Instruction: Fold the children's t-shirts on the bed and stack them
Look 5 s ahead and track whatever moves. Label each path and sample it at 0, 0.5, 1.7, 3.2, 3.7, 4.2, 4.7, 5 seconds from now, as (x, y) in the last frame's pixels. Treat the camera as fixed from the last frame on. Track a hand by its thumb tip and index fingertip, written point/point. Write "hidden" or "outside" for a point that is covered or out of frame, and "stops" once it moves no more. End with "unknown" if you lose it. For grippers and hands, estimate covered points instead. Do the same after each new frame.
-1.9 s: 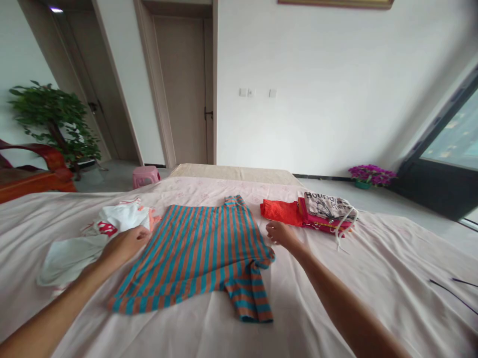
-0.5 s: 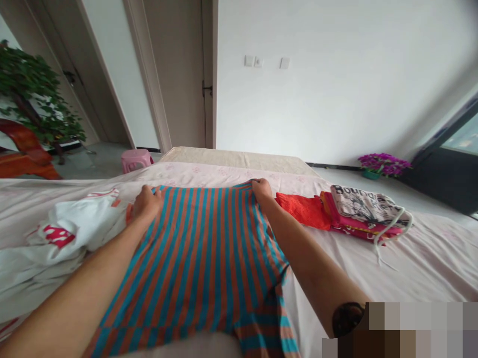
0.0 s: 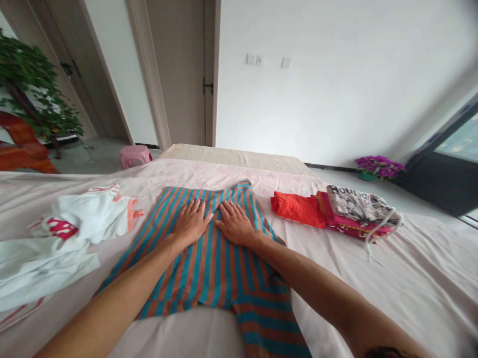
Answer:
left hand: (210, 213)/(204, 201) (187, 223)/(181, 210) (81, 322)/(100, 314) (90, 303)/(80, 310) (56, 299)/(62, 286) (68, 310)/(86, 297) (198, 260)/(201, 238) (167, 254)/(162, 234)
right hand: (218, 221)/(221, 204) (233, 236)/(238, 216) outside (234, 322)/(232, 316) (237, 317)/(233, 322) (238, 331)/(233, 336) (219, 321)/(212, 281) (240, 331)/(226, 292)

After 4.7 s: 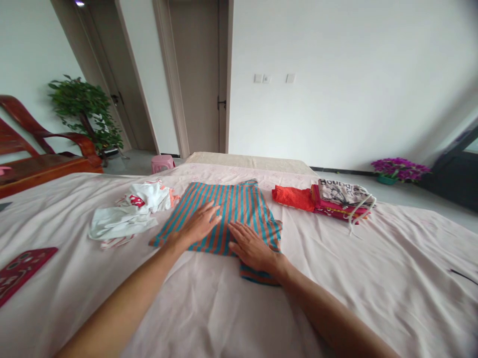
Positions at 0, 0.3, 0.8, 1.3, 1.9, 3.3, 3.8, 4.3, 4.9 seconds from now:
teal and orange striped t-shirt: (222, 218) (220, 218) (223, 222) (224, 225) (222, 223) (221, 219) (219, 205) (219, 205) (222, 220)
left hand: (219, 217)/(220, 208) (198, 220)/(193, 209) (231, 203)/(229, 195) (216, 188)/(215, 185) (206, 185)/(202, 182) (162, 241)/(166, 238) (177, 203)/(174, 207) unknown
right hand: (232, 245)/(227, 229) (243, 252)/(236, 237) (240, 217)/(241, 205) unknown

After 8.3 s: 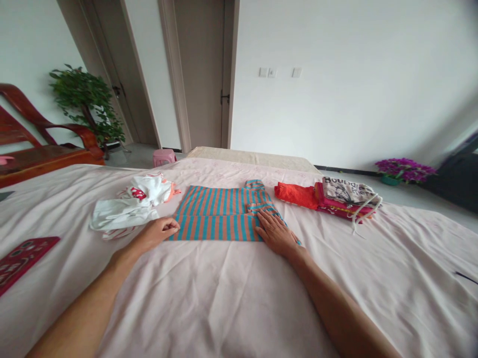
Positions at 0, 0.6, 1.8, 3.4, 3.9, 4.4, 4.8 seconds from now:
teal and orange striped t-shirt: (223, 214) (222, 214) (225, 214) (224, 213) (224, 222) (233, 222) (225, 223)
left hand: (178, 230)/(178, 232) (173, 233)/(177, 229) (179, 228)/(177, 228) (186, 192)/(187, 191) (179, 210)/(181, 208) (205, 216)/(214, 216) (269, 237)/(276, 233)
right hand: (257, 229)/(257, 215) (258, 228)/(257, 214) (259, 228)/(258, 215) (274, 192)/(269, 189) (280, 218)/(276, 218) (288, 213)/(284, 215) (280, 204)/(268, 198)

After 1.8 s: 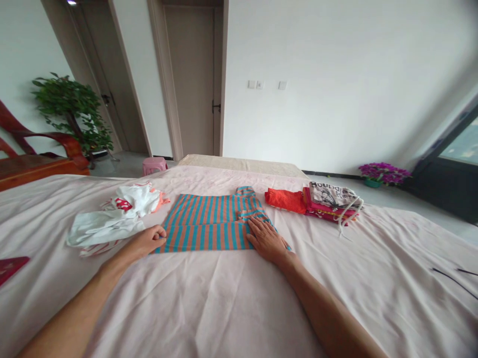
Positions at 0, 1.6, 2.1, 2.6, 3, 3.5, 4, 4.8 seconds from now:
teal and orange striped t-shirt: (215, 223) (214, 221) (214, 231) (222, 230) (214, 231) (214, 230) (218, 228) (213, 233)
left hand: (166, 239)/(164, 239) (175, 200)/(176, 199) (167, 220)/(169, 218) (193, 226)/(202, 225) (259, 244)/(265, 240) (255, 240)/(261, 242) (259, 231)/(261, 237) (237, 228)/(237, 215)
right hand: (249, 236)/(248, 222) (263, 198)/(258, 196) (269, 224)/(265, 224) (277, 219)/(273, 220) (269, 210)/(258, 204) (271, 212)/(272, 210) (271, 204)/(273, 208) (270, 208)/(268, 208)

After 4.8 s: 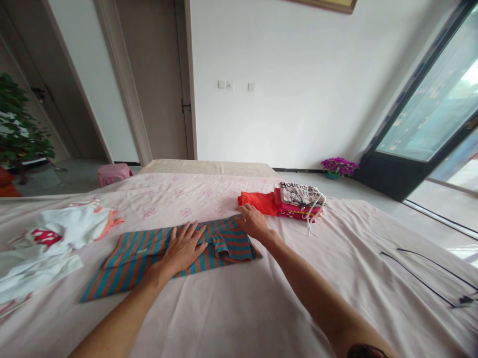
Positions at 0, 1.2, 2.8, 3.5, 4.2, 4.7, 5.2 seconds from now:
teal and orange striped t-shirt: (177, 254) (174, 252) (182, 248) (182, 249) (183, 251) (215, 245) (226, 241)
left hand: (206, 243)/(206, 227) (105, 263)/(116, 259) (149, 250)/(149, 234) (127, 251)/(119, 240) (138, 245)/(132, 244) (203, 226)/(199, 224) (242, 226)/(240, 218)
right hand: (242, 215)/(240, 214) (224, 256)/(217, 253) unknown

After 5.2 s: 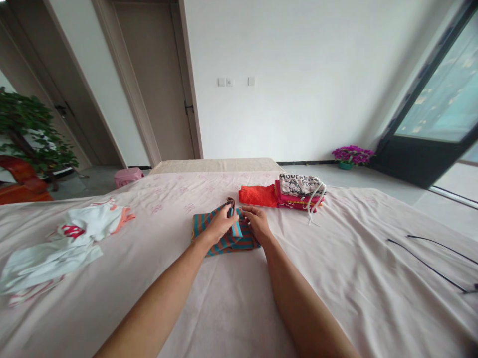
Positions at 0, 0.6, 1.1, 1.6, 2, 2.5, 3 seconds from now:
left hand: (238, 216)/(236, 209) (200, 229)/(201, 220) (221, 236)/(216, 220) (218, 240)/(210, 222) (206, 245)/(197, 227) (212, 243)/(207, 226) (202, 223)/(203, 219)
right hand: (244, 211)/(240, 210) (249, 221)/(247, 210) (219, 229)/(217, 219) (221, 225)/(219, 213) (243, 218)/(250, 210) (225, 228)/(227, 215) (229, 220)/(224, 214)

